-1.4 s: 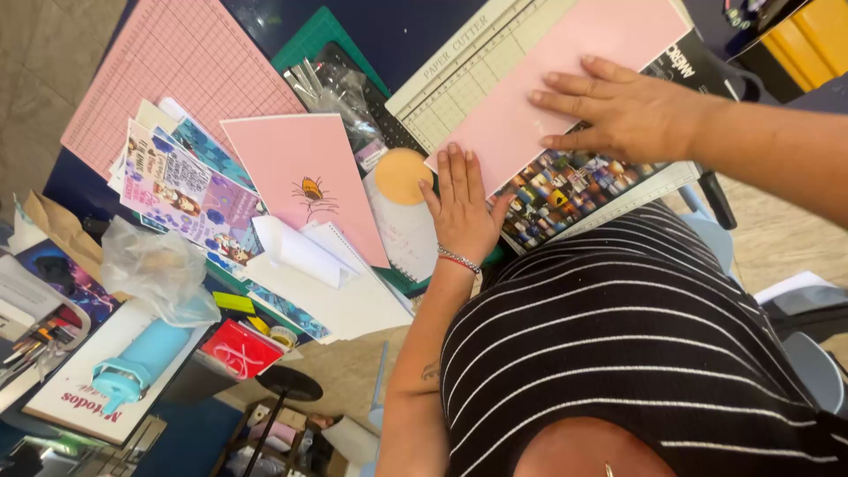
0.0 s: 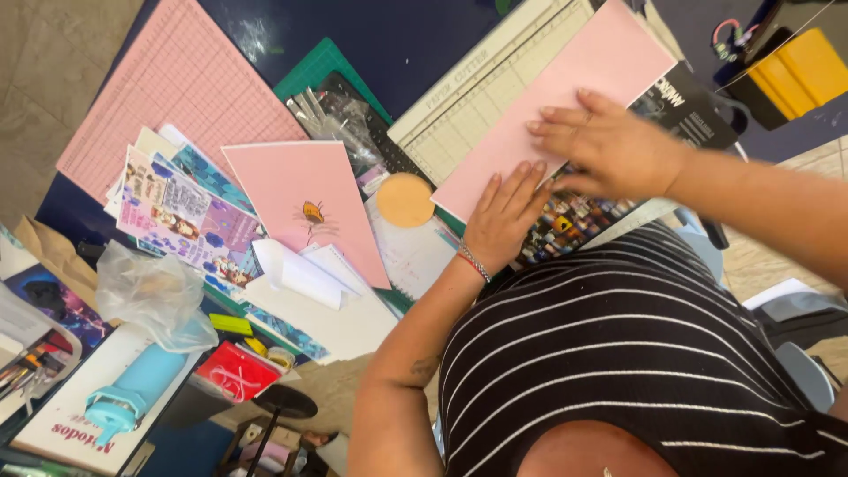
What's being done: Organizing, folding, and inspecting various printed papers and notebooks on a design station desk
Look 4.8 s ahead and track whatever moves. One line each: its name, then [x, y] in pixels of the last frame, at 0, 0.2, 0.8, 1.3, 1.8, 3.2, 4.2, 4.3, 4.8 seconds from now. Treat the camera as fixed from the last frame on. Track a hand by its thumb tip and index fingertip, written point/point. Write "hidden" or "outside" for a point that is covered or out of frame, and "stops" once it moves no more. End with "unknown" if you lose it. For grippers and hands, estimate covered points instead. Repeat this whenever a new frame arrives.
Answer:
photo-collage cover with pink strip: [580, 148] [579, 151] [575, 148] [581, 150] [578, 152] [601, 129] [593, 124] [588, 119] [558, 119]
left hand: [530, 208]/[550, 184] [544, 213]/[546, 192] [544, 208]/[555, 181] [544, 209]/[556, 182] [545, 211]/[555, 182] [516, 175]/[478, 143] [524, 256]/[486, 221] [512, 268]/[476, 234] [464, 320]/[449, 296]
right hand: [556, 190]/[530, 143] [516, 200]/[488, 160] [607, 28]/outside [620, 4]/[626, 11] [629, 23]/[631, 16] [557, 129]/[553, 91] [554, 129]/[545, 96] [549, 134]/[539, 102] [487, 207]/[535, 119]

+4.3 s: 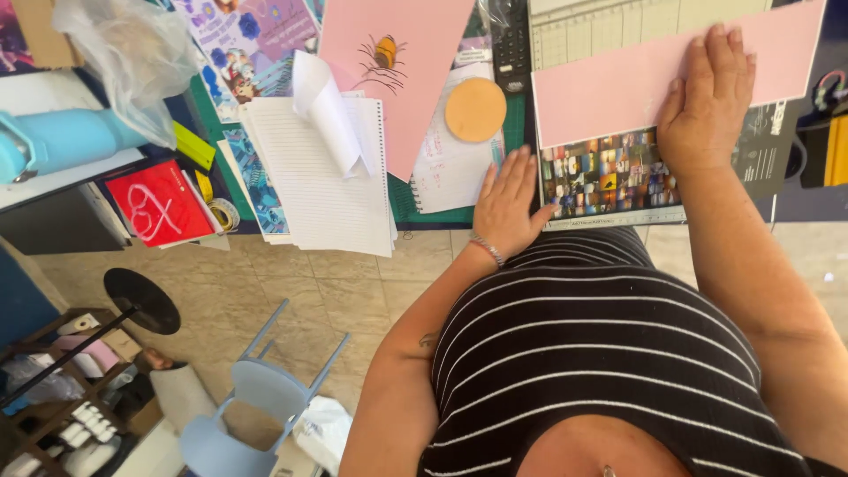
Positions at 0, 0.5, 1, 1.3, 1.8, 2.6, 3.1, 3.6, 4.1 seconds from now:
pink sheet with orange drawing: [388, 56] [388, 56] [390, 50] [392, 56] [468, 60] [512, 136] [591, 153] [601, 167] [634, 184]
photo-collage cover with pink strip: [660, 125] [646, 106] [695, 115] stops
left hand: [554, 206]/[538, 159] [482, 236]/[476, 210] [422, 139]/[420, 109] [418, 140]/[417, 118] [431, 185]/[394, 162] [441, 207]/[433, 191] [494, 212]/[481, 188] [496, 215]/[485, 191] [511, 209]/[498, 184]
right hand: [683, 80]/[699, 40] [604, 110]/[699, 47] [568, 129]/[630, 54] [490, 150]/[490, 123] [505, 137]/[499, 121] [762, 203]/[797, 179] [773, 198]/[782, 178] [771, 194]/[780, 174] [759, 222]/[779, 181]

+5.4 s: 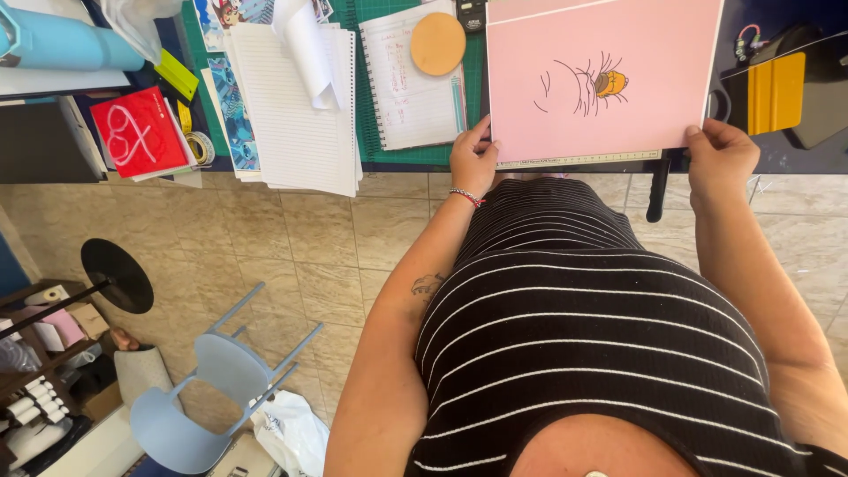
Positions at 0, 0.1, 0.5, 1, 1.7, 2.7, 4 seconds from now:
pink sheet with orange drawing: [600, 82] [601, 83] [602, 81] [600, 80] [597, 81] [597, 80] [479, 54]
left hand: [496, 144]/[490, 117] [496, 142]/[490, 117] [495, 137]/[488, 119] [495, 134]/[488, 122] [494, 135]/[488, 121] [494, 135]/[488, 123] [396, 118]/[383, 111]
right hand: [691, 126]/[698, 121] [689, 125]/[696, 120] [687, 123]/[692, 122] [687, 123]/[694, 128] [685, 125]/[696, 126] [682, 125]/[694, 127] [572, 95]/[580, 96]

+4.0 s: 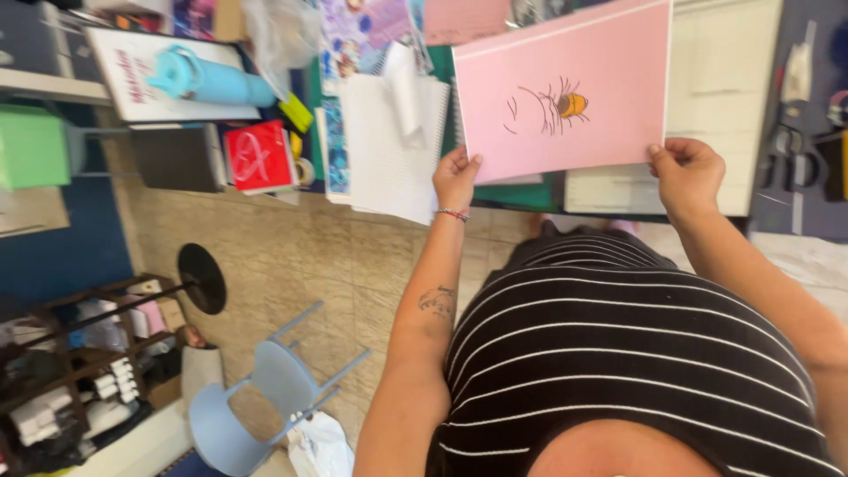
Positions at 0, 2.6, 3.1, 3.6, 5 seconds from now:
pink sheet with orange drawing: [563, 103] hidden hidden [607, 117] [578, 73]
photo-collage cover with pink strip: [563, 24] [506, 99] [509, 84] [515, 44] [705, 37]
left hand: [479, 155]/[467, 148] [426, 137]/[417, 121] [416, 105]/[415, 87] [421, 41]/[426, 36] [502, 81]/[495, 70]

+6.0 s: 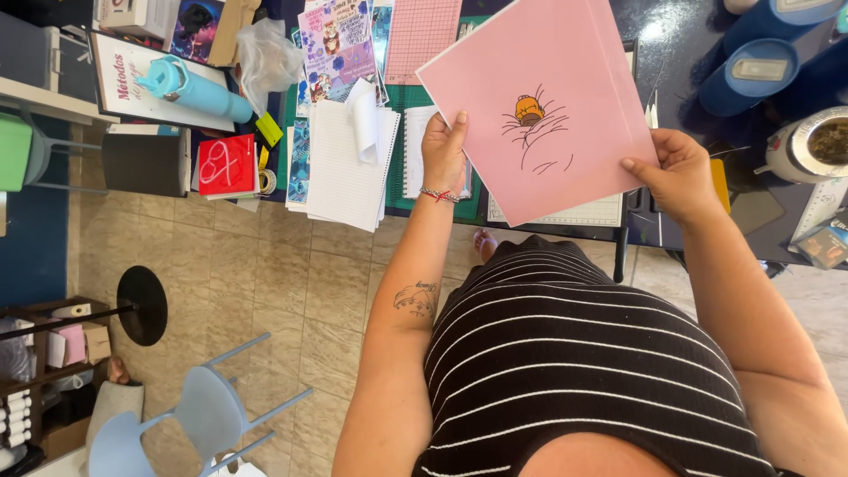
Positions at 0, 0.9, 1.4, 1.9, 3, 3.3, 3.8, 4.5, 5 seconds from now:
pink sheet with orange drawing: [530, 113] [547, 115] [548, 152] [515, 153] [501, 149] [503, 150] [515, 150] [542, 105] [598, 169]
photo-collage cover with pink strip: [623, 99] [611, 110] [611, 139] [587, 144] [567, 120] [531, 148] stops
left hand: [464, 115]/[460, 111] [495, 139]/[498, 131] [501, 178]/[494, 167] [474, 176]/[463, 163] [554, 220]/[563, 204] [477, 183]/[454, 160] [469, 172]/[465, 162] [524, 116]/[539, 85] [535, 196]/[561, 177]
right hand: [625, 162]/[637, 139] [609, 167]/[626, 151] [608, 211]/[614, 201] [601, 219]/[614, 207] [609, 71]/[599, 76] [565, 124]/[576, 106] [554, 123]/[580, 104] [557, 114]/[574, 86] [565, 190]/[583, 203]

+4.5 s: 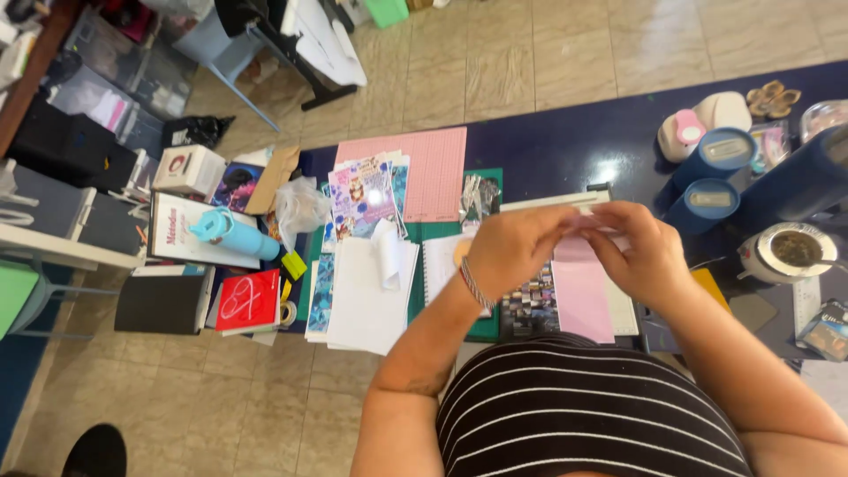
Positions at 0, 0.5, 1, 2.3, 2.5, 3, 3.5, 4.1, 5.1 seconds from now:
pink sheet with orange drawing: [583, 223] [668, 261] [650, 261] hidden hidden [567, 263] [540, 263] [513, 262] [513, 262]
stack of white lined papers: [368, 294] [368, 294] [368, 294] [368, 294] [368, 294] [368, 294] [368, 294] [374, 288] [344, 292]
left hand: [565, 232]/[575, 209] [606, 288]/[630, 270] [601, 297]/[625, 281] [570, 277]/[590, 268] [575, 278]/[597, 270] [540, 253]/[532, 218] [417, 304]/[400, 274] [404, 302]/[385, 278] [342, 305]/[352, 288]
right hand: [587, 230]/[599, 209] [628, 282]/[647, 291] [619, 292]/[635, 303] [561, 269]/[582, 252] [556, 283]/[569, 256] [614, 235]/[619, 229] unknown

